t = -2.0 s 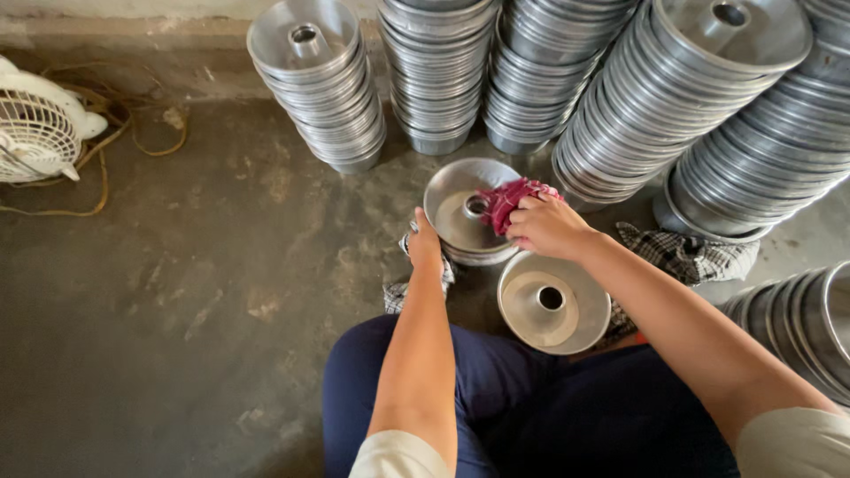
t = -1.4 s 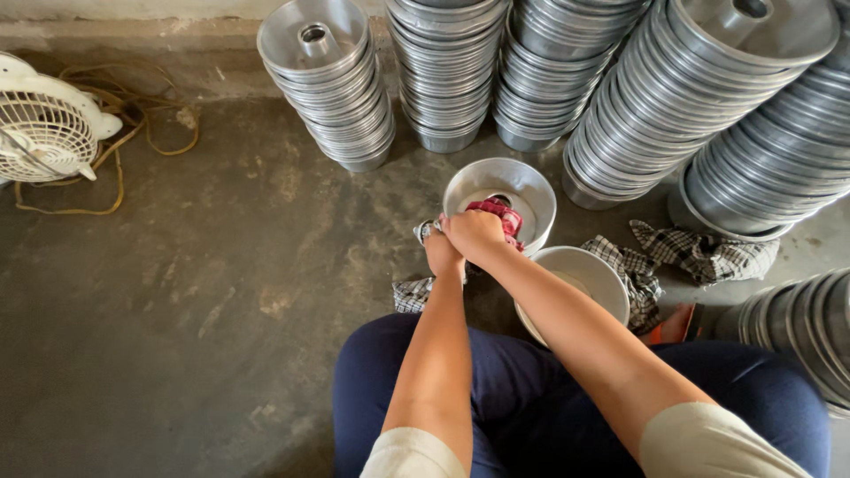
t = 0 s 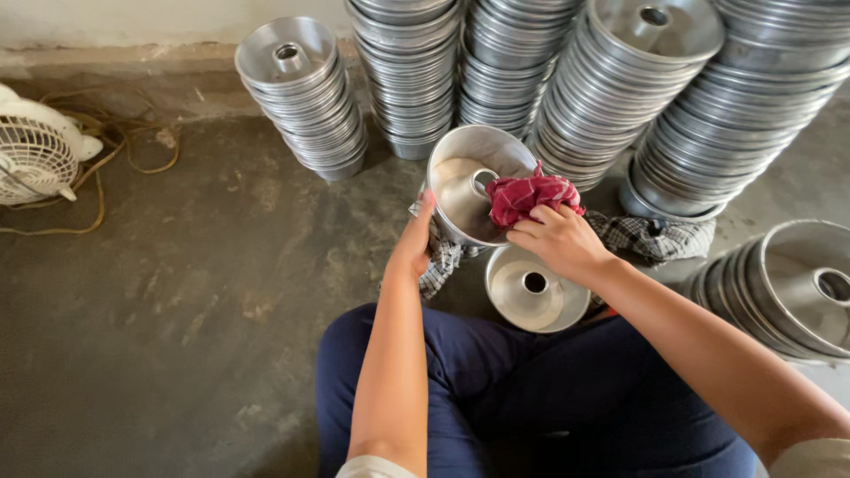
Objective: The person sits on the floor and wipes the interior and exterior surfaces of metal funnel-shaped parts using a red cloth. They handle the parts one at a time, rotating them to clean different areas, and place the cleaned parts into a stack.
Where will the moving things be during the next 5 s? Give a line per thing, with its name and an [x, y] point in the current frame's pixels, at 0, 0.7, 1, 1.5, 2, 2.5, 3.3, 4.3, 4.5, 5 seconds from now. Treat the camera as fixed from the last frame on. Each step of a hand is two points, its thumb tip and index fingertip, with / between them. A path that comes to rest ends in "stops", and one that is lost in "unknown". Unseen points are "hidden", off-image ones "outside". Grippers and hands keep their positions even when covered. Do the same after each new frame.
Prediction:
red cloth: [531, 198] [621, 246] [605, 271] [605, 271] [603, 217] [532, 188] [479, 254] [517, 211] [468, 250] [483, 244]
black and white checkered cloth: [440, 258] [481, 232] [497, 230] [498, 231] [465, 249] [452, 231] [435, 228] [431, 225] [428, 226] [451, 275]
aluminum tube pan: [483, 185] [534, 211] [557, 236] [552, 237] [517, 215] [507, 221] [495, 204] stops
left hand: [427, 191]/[431, 190] [524, 275]/[493, 192] [534, 297]/[536, 211] [524, 295]/[533, 210] [506, 249]/[464, 188] [491, 242]/[457, 190] [465, 220]/[436, 198] [464, 225]/[432, 191] [459, 225]/[432, 197] [428, 202]/[445, 203]
right hand: [534, 245]/[510, 235] [619, 200]/[623, 180] [594, 230]/[588, 205] [592, 232]/[585, 213] [640, 163]/[630, 164] [494, 224]/[486, 197] [479, 215]/[465, 218] [484, 243]/[497, 224] [465, 228]/[459, 232] [500, 277]/[509, 255]

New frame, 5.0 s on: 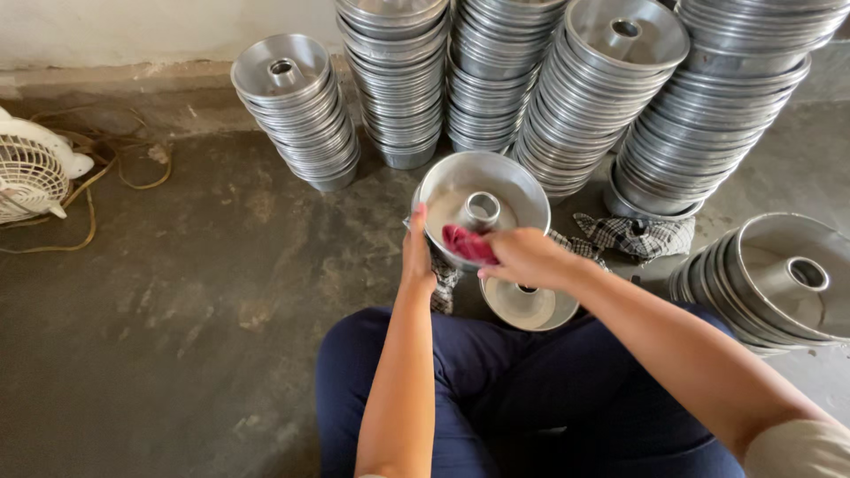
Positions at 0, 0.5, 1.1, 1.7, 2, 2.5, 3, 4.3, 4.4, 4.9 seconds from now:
red cloth: [469, 244] [578, 174] [481, 165] [513, 192] [501, 188] [552, 182] [512, 176] [844, 296] outside outside
black and white checkered cloth: [440, 276] [413, 233] [433, 225] [434, 229] [429, 220] [416, 228] [438, 279] [639, 211] [627, 246] [567, 295]
aluminum tube pan: [483, 211] [483, 208] [468, 204] [480, 216] [468, 204] [490, 220] [468, 218] [754, 223] [811, 231] [790, 272]
left hand: [415, 207]/[431, 207] [412, 213]/[440, 200] [446, 214]/[460, 208] [448, 215]/[458, 207] [445, 201]/[457, 205] [431, 211]/[442, 210] [487, 228]/[481, 213] [680, 203]/[666, 192] [732, 218]/[710, 200] [735, 260]/[703, 237]
right hand: [487, 276]/[494, 254] [553, 179]/[554, 176] [466, 200]/[459, 187] [524, 171]/[503, 200] [531, 195]/[521, 182] [555, 168]/[523, 173] [493, 206]/[488, 185] outside outside outside

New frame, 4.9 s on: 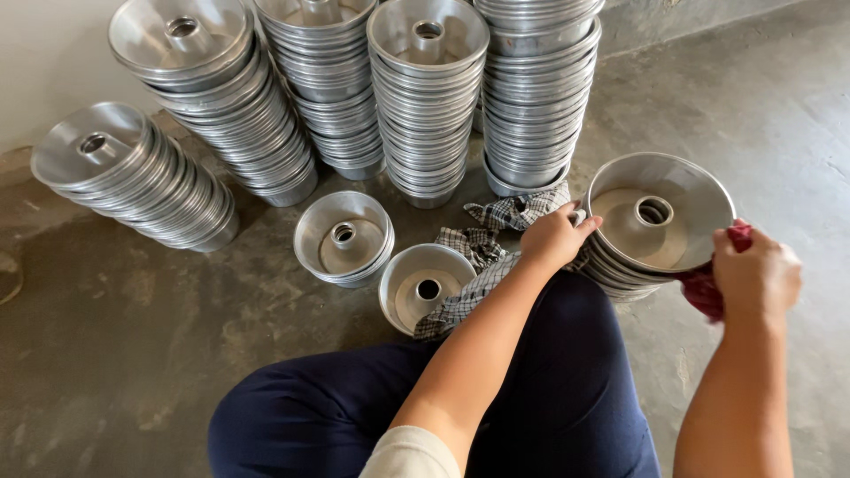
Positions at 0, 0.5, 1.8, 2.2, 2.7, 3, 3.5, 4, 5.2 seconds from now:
red cloth: [715, 272] [572, 196] [402, 233] [420, 203] [445, 211] [449, 216] [457, 242] [443, 269] [409, 278]
black and white checkered cloth: [471, 292] [428, 270] [288, 327] [285, 321] [302, 332] [303, 332] [322, 291] [304, 282] [311, 285]
aluminum tube pan: [343, 236] [343, 236] [358, 232] [376, 219] [406, 230] [407, 233] [407, 218] [386, 255] [381, 263]
left hand: [600, 220]/[575, 204] [457, 186]/[449, 173] [314, 254]/[299, 248] [329, 256]/[308, 247] [372, 289]/[352, 266] [371, 289]/[351, 268] [334, 277]/[321, 258] [303, 261]/[319, 242] [352, 280]/[320, 241]
right hand: [722, 235]/[742, 229] [571, 160]/[580, 148] [384, 222]/[389, 211] [410, 210]/[412, 187] [445, 230]/[450, 220] [448, 236]/[452, 226] [444, 234]/[451, 221] [421, 244]/[422, 233] [369, 238]/[360, 242]

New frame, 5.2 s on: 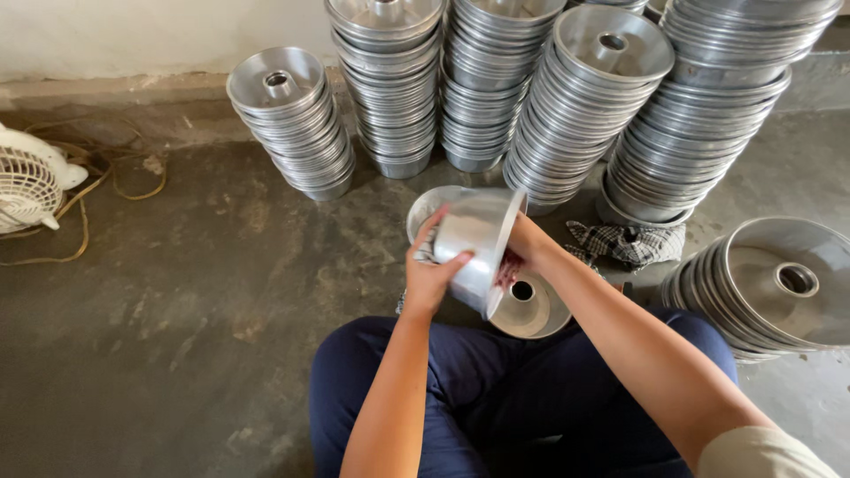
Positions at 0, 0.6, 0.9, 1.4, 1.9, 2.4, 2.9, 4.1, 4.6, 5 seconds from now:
red cloth: [507, 268] [494, 185] [463, 271] [472, 261] [476, 269] [474, 281] [473, 282] [516, 205] [521, 202] [519, 221]
black and white checkered cloth: [426, 248] [428, 249] [401, 243] [409, 243] [409, 241] [410, 241] [414, 237] [448, 242] stops
aluminum tube pan: [478, 248] [483, 229] [468, 233] [472, 236] [470, 238] [475, 242] [480, 241] [487, 231] [487, 239] [483, 249]
left hand: [467, 253]/[444, 210] [454, 239]/[436, 210] [421, 222]/[418, 204] [431, 226]/[424, 208] [427, 227]/[425, 210] [427, 226]/[431, 211] [430, 228]/[432, 214] [482, 252]/[454, 208] [480, 253]/[453, 210] [475, 248]/[451, 213]
right hand: [479, 221]/[468, 223] [485, 190]/[455, 208] [437, 284]/[444, 265] [442, 271]/[440, 253] [447, 281]/[448, 259] [443, 289]/[445, 265] [451, 299]/[453, 266] [490, 207]/[485, 223] [492, 196]/[485, 209] [492, 209]/[483, 233]

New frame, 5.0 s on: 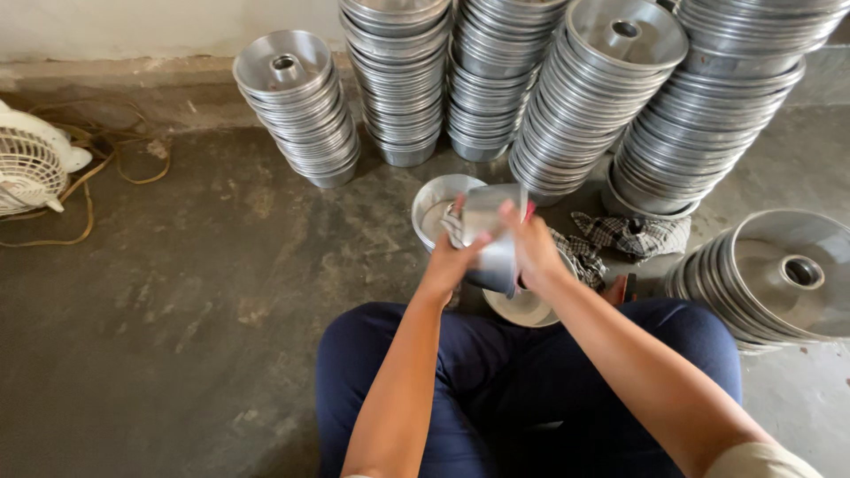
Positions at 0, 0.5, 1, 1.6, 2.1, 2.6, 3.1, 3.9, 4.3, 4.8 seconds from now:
red cloth: [529, 211] [516, 231] [520, 226] [540, 211] [548, 215] [585, 265] outside outside [556, 192] [483, 191]
black and white checkered cloth: [453, 227] [446, 229] [447, 228] [460, 240] [417, 228] [424, 224] [641, 223] [626, 271] [397, 241] [356, 282]
aluminum tube pan: [493, 238] [487, 232] [488, 230] [505, 242] [481, 230] [512, 230] [772, 237] [772, 272] stops
left hand: [484, 237]/[460, 201] [476, 230]/[458, 203] [476, 234]/[459, 204] [497, 248]/[475, 206] [428, 213]/[444, 213] [446, 214]/[437, 208] [680, 223]/[670, 225] [649, 228]/[647, 210] [399, 189]/[395, 175] [408, 223]/[388, 218]
right hand: [502, 198]/[492, 223] [485, 243]/[497, 260] [496, 246]/[489, 243] [511, 218]/[502, 216] [530, 234]/[525, 226] [570, 236]/[568, 233] outside [845, 253]/outside [547, 171]/[560, 157] [482, 209]/[495, 191]

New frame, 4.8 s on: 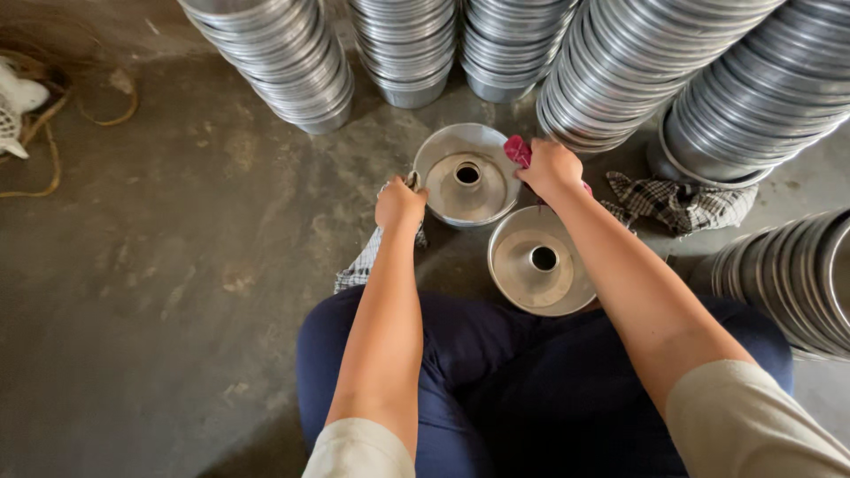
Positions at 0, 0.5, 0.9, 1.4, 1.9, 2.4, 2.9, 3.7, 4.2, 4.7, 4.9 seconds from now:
red cloth: [519, 153] [526, 172] [590, 174] [617, 203] [619, 209] [591, 232] [558, 205] [523, 233] [556, 208] [542, 222] [526, 249]
black and white checkered cloth: [368, 255] [371, 259] [389, 264] [414, 271] [413, 273] [458, 275] [433, 284] hidden hidden hidden hidden
aluminum tube pan: [466, 174] [463, 169] [516, 180] [554, 199] [555, 198] [521, 201] [525, 225] [520, 214] [537, 210] [525, 224] [518, 219]
left hand: [429, 189]/[405, 182] [422, 189]/[405, 186] [471, 225]/[451, 204] [495, 251]/[488, 241] [497, 249]/[481, 238] [453, 197]/[473, 185] [506, 228]/[496, 200] [477, 217]/[479, 202] [502, 228]/[498, 206] [490, 216]/[492, 210] [467, 206]/[476, 204]
right hand: [516, 175]/[533, 153] [514, 169]/[530, 160] [574, 179]/[579, 140] [604, 197]/[612, 183] [609, 203]/[624, 192] [580, 210]/[600, 191] [521, 263]/[509, 238] [478, 263]/[480, 229] [511, 230]/[507, 215] [508, 245]/[507, 239] [502, 267]/[513, 271]

